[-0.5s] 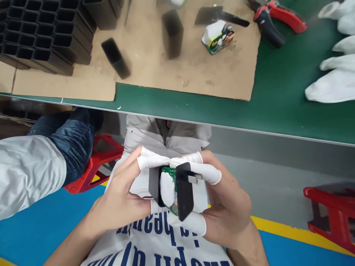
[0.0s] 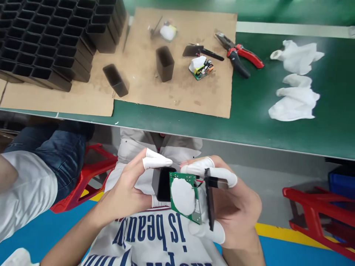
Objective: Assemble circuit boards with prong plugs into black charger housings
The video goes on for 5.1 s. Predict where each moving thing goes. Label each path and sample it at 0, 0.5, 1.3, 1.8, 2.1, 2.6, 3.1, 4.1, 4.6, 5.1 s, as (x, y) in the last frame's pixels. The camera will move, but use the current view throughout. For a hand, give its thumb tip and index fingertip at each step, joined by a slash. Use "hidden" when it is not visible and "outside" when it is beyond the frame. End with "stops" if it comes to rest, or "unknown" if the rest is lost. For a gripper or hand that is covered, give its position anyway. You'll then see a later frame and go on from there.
black charger housing: (162, 183) (158, 181) (156, 182) (157, 180) (160, 174) (153, 140) (145, 103) (171, 87) (168, 76) (168, 76)
green circuit board with prong plug: (190, 197) (179, 191) (172, 191) (170, 187) (165, 171) (150, 129) (158, 96) (223, 28) (206, 78) outside
black charger housing: (115, 80) (115, 80) (115, 80) (115, 80) (115, 80) (115, 80) (115, 80) (115, 80) (115, 80) outside
left hand: (162, 191)/(171, 163) (158, 189)/(173, 159) (154, 188)/(170, 162) (161, 191)/(171, 162) (172, 189)/(170, 158) (163, 149)/(159, 118) (146, 116)/(154, 86) (178, 97)/(171, 75) (132, 85)/(105, 60) (174, 39)/outside
right hand: (182, 225)/(195, 176) (170, 204)/(182, 171) (168, 203)/(174, 172) (162, 200)/(167, 166) (154, 196)/(163, 156) (159, 129)/(153, 114) (157, 86)/(158, 88) (208, 51)/(222, 3) (194, 92)/(193, 73) unknown

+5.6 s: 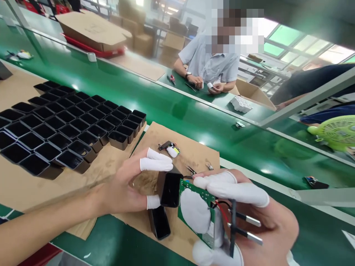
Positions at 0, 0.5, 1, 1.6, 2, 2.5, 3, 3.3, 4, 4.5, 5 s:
green circuit board with prong plug: (203, 213) (189, 205) (183, 203) (186, 197) (197, 206) (186, 203) (184, 200) (182, 201) (180, 195) (250, 204) (189, 194)
black charger housing: (169, 189) (164, 191) (162, 191) (164, 190) (170, 192) (164, 192) (163, 192) (162, 192) (162, 189) (162, 174) (163, 185)
left hand: (168, 196)/(175, 170) (167, 198)/(180, 174) (169, 199)/(180, 174) (168, 202)/(178, 173) (167, 200)/(176, 174) (167, 200)/(179, 175) (169, 200)/(177, 174) (169, 202)/(177, 175) (167, 201)/(175, 174) (166, 189)/(171, 166) (166, 195)/(173, 172)
right hand: (182, 261)/(208, 192) (168, 240)/(187, 186) (167, 227)/(184, 187) (171, 226)/(191, 177) (186, 247)/(200, 182) (170, 233)/(186, 181) (169, 225)/(186, 179) (168, 228)/(184, 182) (167, 212)/(177, 175) (206, 219)/(232, 172) (173, 212)/(190, 168)

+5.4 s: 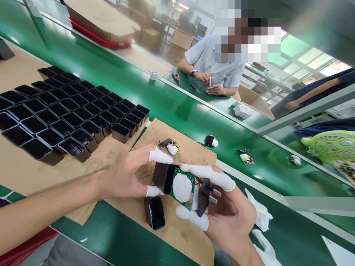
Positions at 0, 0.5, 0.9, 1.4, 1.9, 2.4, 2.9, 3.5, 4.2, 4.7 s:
green circuit board with prong plug: (188, 190) (185, 190) (181, 190) (188, 196) (183, 195) (182, 195) (186, 200) (182, 196) (181, 194) (182, 185)
left hand: (167, 189)/(176, 166) (167, 191)/(177, 166) (167, 193)/(179, 167) (164, 192)/(175, 166) (165, 194)/(178, 168) (168, 196)/(180, 170) (165, 194)/(179, 166) (166, 196)/(179, 168) (167, 199)/(179, 174) (173, 206)/(178, 169)
right hand: (171, 210)/(190, 171) (168, 210)/(186, 171) (164, 213)/(183, 171) (169, 215)/(192, 175) (168, 214)/(186, 174) (169, 214)/(187, 176) (169, 219)/(189, 179) (166, 214)/(183, 173) (163, 209)/(178, 173) (161, 199)/(172, 166)

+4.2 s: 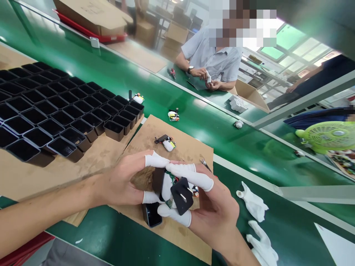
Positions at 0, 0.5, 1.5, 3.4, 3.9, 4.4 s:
green circuit board with prong plug: (176, 191) (174, 179) hidden hidden hidden (152, 257)
left hand: (163, 196)/(174, 170) (169, 202)/(174, 165) unknown
right hand: (158, 206)/(172, 169) (155, 196)/(166, 162) unknown

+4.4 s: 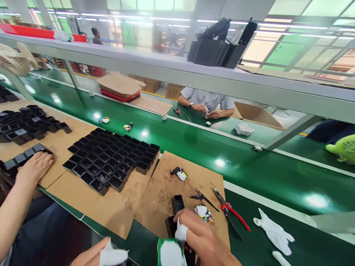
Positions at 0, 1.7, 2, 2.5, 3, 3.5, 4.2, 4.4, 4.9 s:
green circuit board with prong plug: (173, 253) (127, 191) stops
black charger housing: hidden (116, 197) (116, 224) outside outside outside outside outside (133, 261)
green circuit board with prong plug: (128, 127) (120, 132) (179, 244) outside outside outside outside (122, 265) (122, 256)
left hand: (97, 217)/(109, 184) (68, 207)/(73, 176) (117, 248)/(116, 209) outside/(124, 241) outside/(137, 247) outside/(132, 249) outside/(133, 247) outside/(135, 242) outside/(137, 239)
right hand: (171, 244)/(181, 252) (129, 145)/(134, 136) (191, 243)/(192, 226) outside/(151, 257) outside/(153, 261) outside/(140, 259) outside/(138, 253) outside/(139, 245) (133, 256)/(135, 237)

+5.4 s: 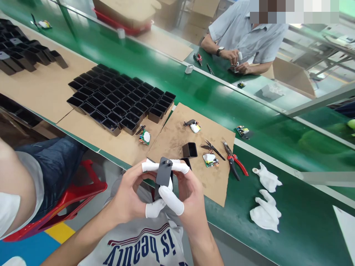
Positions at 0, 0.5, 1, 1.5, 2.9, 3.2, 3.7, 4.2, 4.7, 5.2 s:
black charger housing: (160, 184) (163, 185) (162, 186) (166, 186) (169, 247) (164, 252) (171, 249) (181, 241) (210, 214) (212, 200)
green circuit board with prong plug: (165, 174) (167, 181) (168, 180) (170, 182) (177, 239) (177, 224) (171, 218) (187, 217) (234, 221) (231, 203)
left hand: (163, 199)/(165, 173) (160, 196)/(165, 172) (160, 196)/(165, 173) (163, 196)/(166, 172) (167, 248)/(173, 236) (161, 260)/outside outside/(161, 242) (186, 264)/(177, 227) (207, 218)/(198, 194) (213, 206)/(208, 189)
right hand: (154, 188)/(163, 167) (172, 170)/(164, 168) (156, 186)/(165, 169) (170, 181)/(169, 171) (180, 259)/(186, 247) (168, 251)/(171, 230) (175, 241)/(168, 230) (182, 265)/(185, 233) (252, 233)/(249, 215) (228, 212)/(237, 209)

